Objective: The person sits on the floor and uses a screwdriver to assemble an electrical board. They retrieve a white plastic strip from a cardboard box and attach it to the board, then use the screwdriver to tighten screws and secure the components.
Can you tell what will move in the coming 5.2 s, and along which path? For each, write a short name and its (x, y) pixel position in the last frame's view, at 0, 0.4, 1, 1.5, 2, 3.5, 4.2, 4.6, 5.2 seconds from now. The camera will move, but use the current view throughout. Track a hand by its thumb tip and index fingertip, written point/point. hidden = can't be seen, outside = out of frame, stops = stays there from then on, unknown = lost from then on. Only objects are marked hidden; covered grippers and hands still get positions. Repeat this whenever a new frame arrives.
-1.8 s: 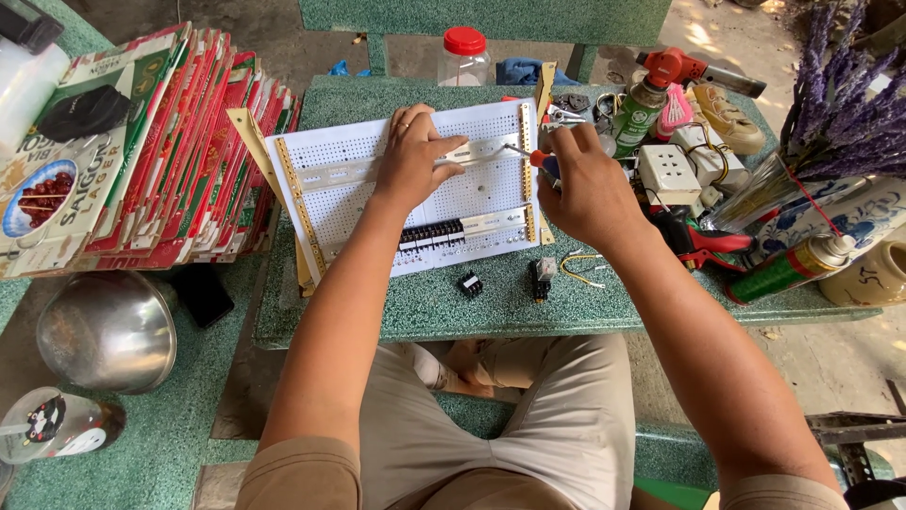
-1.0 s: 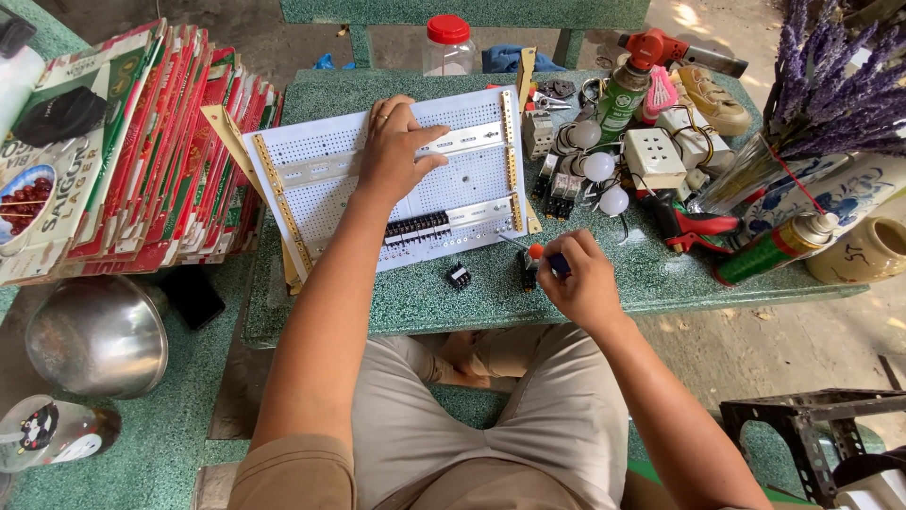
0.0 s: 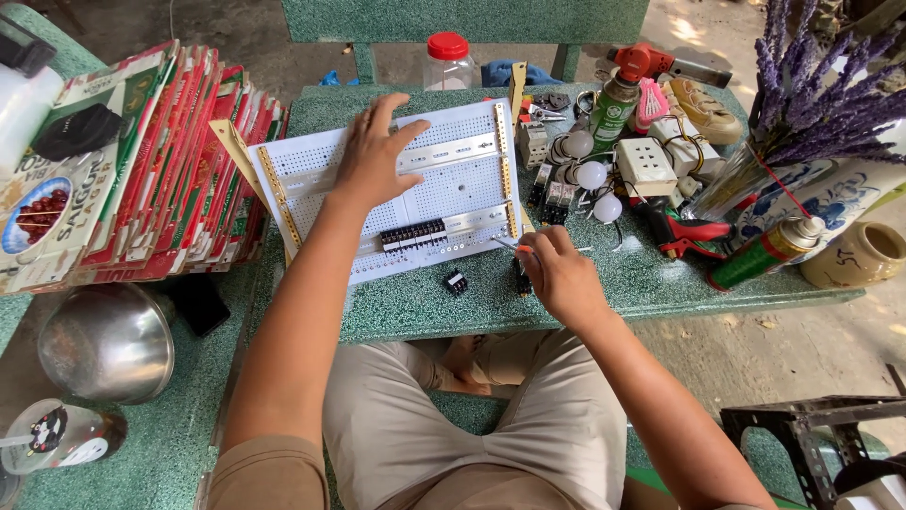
left hand: (417, 180)/(422, 128) (392, 183)/(384, 114) (392, 180)/(380, 113) (394, 160)/(379, 113) (394, 159)/(378, 112) (485, 242)/(494, 230) (490, 230)/(494, 232) stops

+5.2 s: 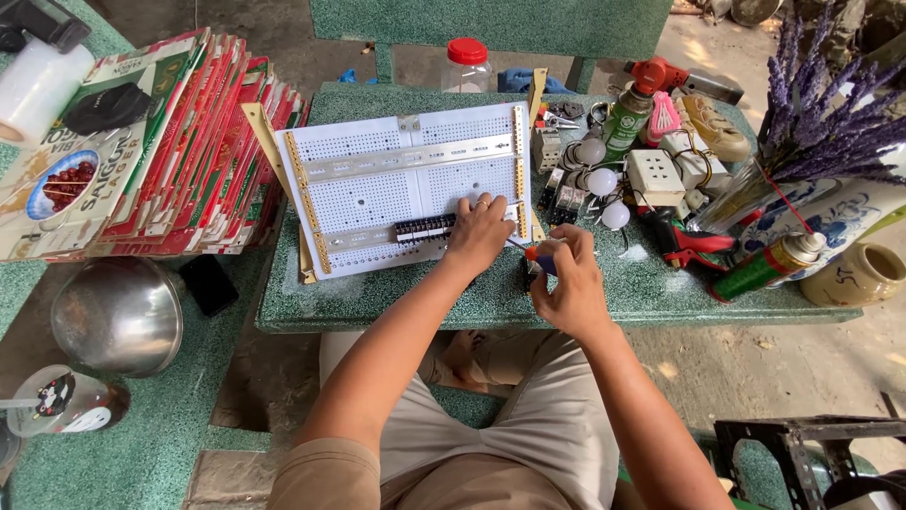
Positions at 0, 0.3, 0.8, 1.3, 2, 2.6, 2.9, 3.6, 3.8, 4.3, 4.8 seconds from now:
orange and blue screwdriver: (534, 254) (531, 255) (529, 254) (523, 255) (464, 185) (459, 180) (458, 181) (444, 166) stops
left hand: (504, 229)/(505, 235) (505, 229)/(503, 235) (502, 225)/(500, 232) (499, 230)/(499, 235) (431, 174)/(432, 166) (429, 179)/(430, 160) (429, 181)/(429, 162) (415, 180)/(402, 111) stops
right hand: (536, 262)/(540, 250) (536, 266)/(530, 262) (538, 260)/(534, 250) (532, 265)/(523, 260) (475, 194)/(478, 192) (467, 188)/(470, 186) (467, 190)/(470, 188) (450, 177)/(453, 166) (448, 175)/(448, 164) (448, 177)/(454, 153) (447, 175)/(452, 150)

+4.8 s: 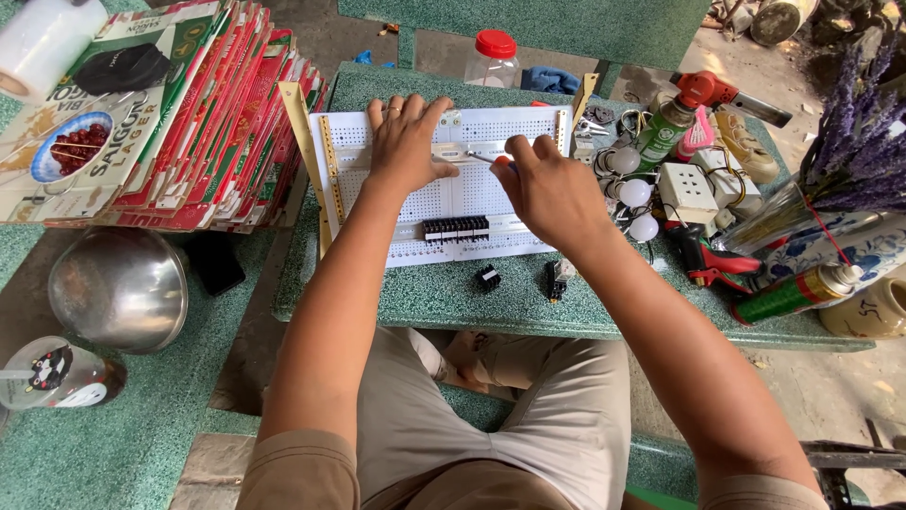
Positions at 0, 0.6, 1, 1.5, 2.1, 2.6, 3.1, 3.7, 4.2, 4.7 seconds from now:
orange and blue screwdriver: (501, 164) (496, 166) (494, 164) (497, 167) (497, 164) (497, 162) (501, 169) (589, 264) stops
left hand: (453, 174)/(447, 104) (459, 176)/(451, 105) (456, 174)/(445, 139) (455, 175)/(443, 142) stops
right hand: (502, 174)/(510, 149) (498, 175)/(506, 157) (498, 171)/(508, 159) (495, 176)/(508, 160) (495, 165)/(517, 159) (495, 166)/(512, 161) (506, 161)/(525, 169) (596, 267)/(601, 260) stops

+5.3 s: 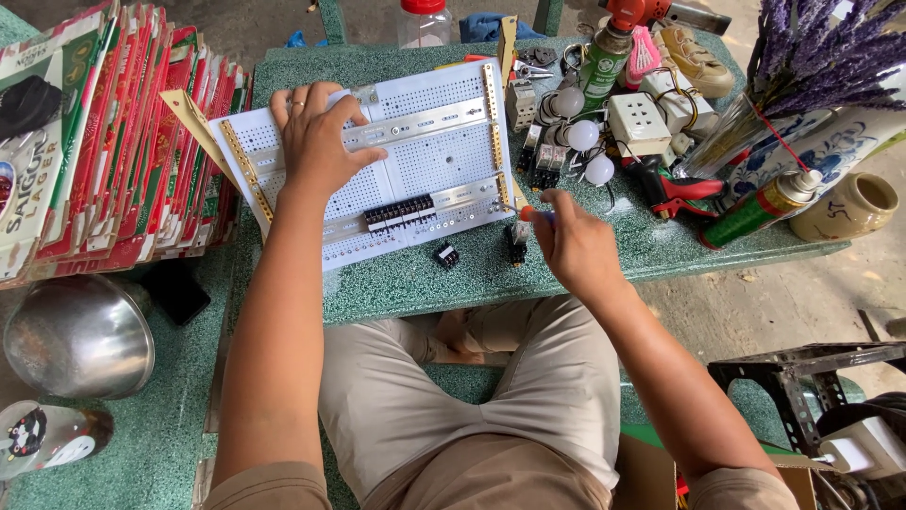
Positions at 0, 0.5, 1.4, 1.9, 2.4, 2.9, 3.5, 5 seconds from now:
left hand: (386, 156)/(360, 128) (387, 159)/(357, 127) (493, 211)/(498, 206) (494, 213)/(497, 207) (496, 214)/(499, 206) (496, 211)/(500, 204) (496, 212)/(497, 206) (487, 211)/(493, 215)
right hand: (531, 219)/(543, 205) (533, 232)/(529, 218) (535, 226)/(537, 219) (539, 235)/(538, 219) (545, 235)/(543, 221) (539, 233)/(547, 220) (543, 229)/(549, 224) (535, 219)/(540, 213)

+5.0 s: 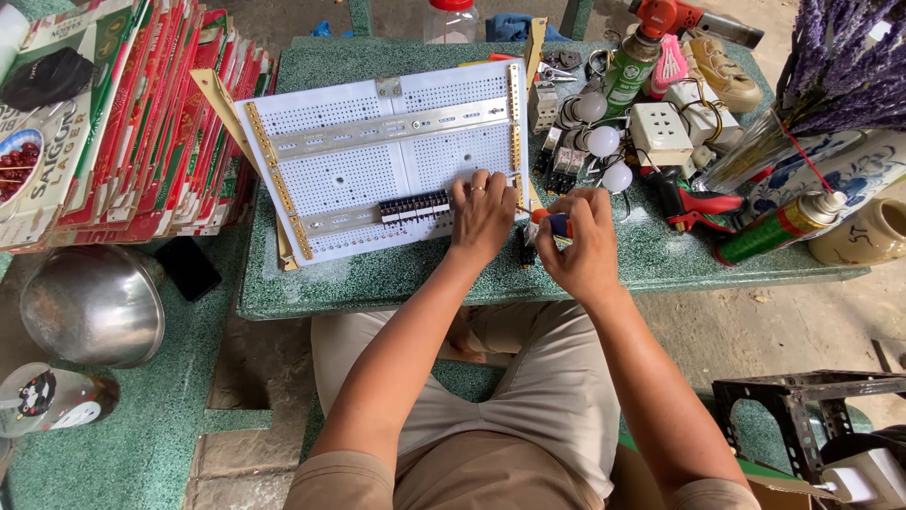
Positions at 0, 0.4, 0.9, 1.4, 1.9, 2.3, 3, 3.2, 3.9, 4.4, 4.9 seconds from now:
orange and blue screwdriver: (541, 217) (536, 218) (540, 220) (561, 223) (579, 234) (577, 238) (590, 238) (596, 239) (602, 246) (553, 255) (475, 303)
left hand: (500, 206)/(505, 211) (501, 204)/(505, 208) (502, 202)/(504, 209) (501, 203)/(505, 208) (503, 208)/(512, 208) (500, 210)/(509, 207) (510, 208)/(512, 209) (513, 210)/(513, 207) (503, 193)/(510, 192) (445, 221)/(441, 220) (394, 272)/(391, 260)
right hand: (547, 216)/(553, 210) (539, 223)/(540, 220) (548, 231)/(546, 219) (581, 222)/(578, 222) (602, 231)/(596, 233) (601, 232)/(598, 237) (619, 233)/(617, 235) (623, 235)/(625, 235) (633, 240)/(636, 241) (598, 256)/(597, 256) (509, 316)/(518, 310)

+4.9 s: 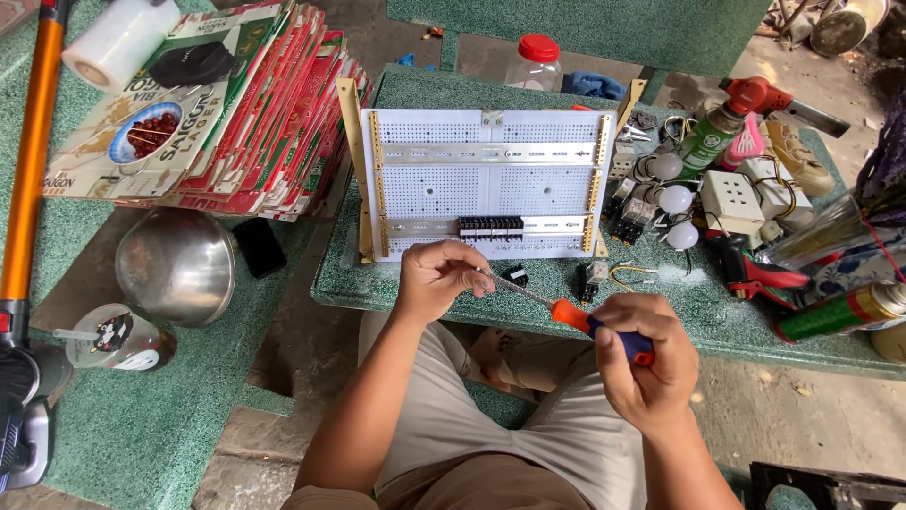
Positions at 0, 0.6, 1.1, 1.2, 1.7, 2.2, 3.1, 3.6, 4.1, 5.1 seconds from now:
orange and blue screwdriver: (572, 316) (541, 244) (503, 177) (501, 175) (494, 173) (491, 174) (465, 155) (468, 158) (472, 160) (474, 163)
left hand: (485, 278)/(484, 267) (445, 199)/(438, 150) (461, 150)/(452, 111) stops
right hand: (604, 332)/(613, 328) (554, 252)/(555, 258) (512, 184)/(512, 183) (509, 184)/(509, 183) (503, 184)/(501, 182) (499, 186)/(496, 184) (469, 175)/(480, 162) (481, 174)/(478, 155) (468, 174)/(483, 157) (476, 170)/(487, 154)

